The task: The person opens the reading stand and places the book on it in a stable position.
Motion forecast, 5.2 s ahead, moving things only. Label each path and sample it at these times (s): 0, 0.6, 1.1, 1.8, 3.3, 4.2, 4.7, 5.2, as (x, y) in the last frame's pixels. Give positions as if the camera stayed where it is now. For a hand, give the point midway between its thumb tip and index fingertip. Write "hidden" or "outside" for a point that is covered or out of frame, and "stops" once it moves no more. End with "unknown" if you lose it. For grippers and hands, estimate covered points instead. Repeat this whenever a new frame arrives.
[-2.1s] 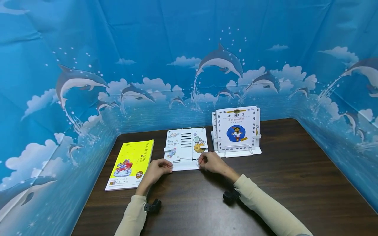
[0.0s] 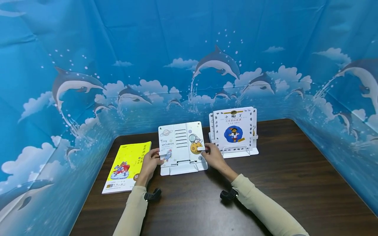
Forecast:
white reading stand with astronaut print: (182, 146) (181, 146) (180, 147) (173, 151) (165, 152) (167, 156) (169, 155) (172, 150)
left hand: (157, 154) (156, 154) (155, 144) (148, 136) (150, 135) (156, 152) (154, 154) (148, 150)
right hand: (198, 149) (199, 143) (198, 141) (184, 153) (154, 165) (168, 142) (170, 117) (178, 117)

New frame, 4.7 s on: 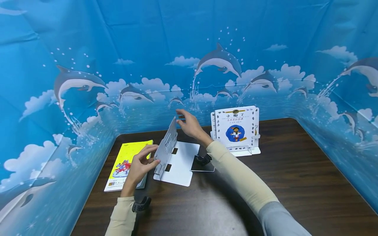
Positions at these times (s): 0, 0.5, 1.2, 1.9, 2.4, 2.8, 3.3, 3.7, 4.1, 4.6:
white reading stand with astronaut print: (170, 154) (173, 148) (180, 139) stops
left hand: (155, 153) (150, 149) (152, 130) (156, 127) (156, 127) (156, 127) (157, 127) (156, 128) (156, 130) (156, 133)
right hand: (172, 116) (179, 116) (194, 118) (186, 148) (183, 181) (183, 178) (182, 150) (186, 150) stops

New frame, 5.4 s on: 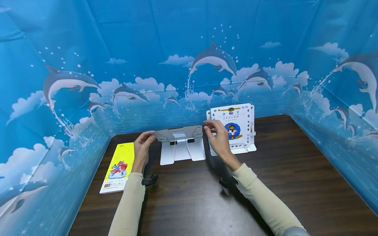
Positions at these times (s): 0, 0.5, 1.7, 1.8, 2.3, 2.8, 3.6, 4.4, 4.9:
white reading stand with astronaut print: (180, 140) (179, 141) (182, 145) (182, 144) (182, 144) (182, 144) (183, 147) (183, 147) (179, 146)
left hand: (149, 133) (149, 137) (178, 154) (182, 155) (191, 153) (183, 147) (166, 124) (167, 126) (159, 129)
right hand: (200, 125) (193, 123) (181, 111) (179, 112) (171, 113) (172, 113) (186, 137) (188, 151) (191, 143)

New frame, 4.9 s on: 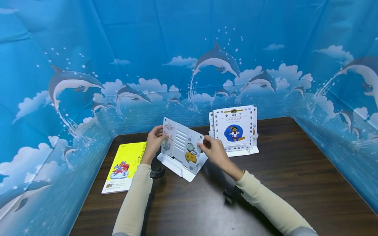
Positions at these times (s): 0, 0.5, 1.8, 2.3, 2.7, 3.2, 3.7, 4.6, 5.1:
white reading stand with astronaut print: (182, 147) (179, 144) (181, 139) stops
left hand: (161, 130) (158, 134) (158, 132) (156, 133) (150, 138) (138, 147) (116, 155) (110, 170) (111, 166)
right hand: (194, 144) (197, 129) (198, 122) (199, 123) (199, 130) (177, 151) (156, 159) (139, 170) (143, 169)

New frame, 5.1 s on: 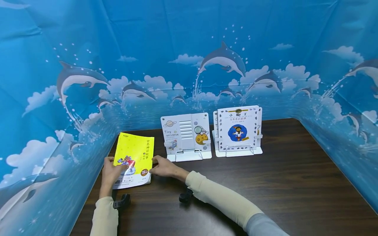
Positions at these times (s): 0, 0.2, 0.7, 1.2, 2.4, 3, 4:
yellow book: (133, 160) (133, 160) (132, 156) (137, 145) (174, 116) (181, 116) (186, 126)
left hand: (115, 162) (114, 162) (113, 159) (117, 147) (157, 121) (164, 121) (164, 129)
right hand: (146, 166) (147, 165) (146, 168) (154, 156) (193, 127) (197, 126) (200, 131)

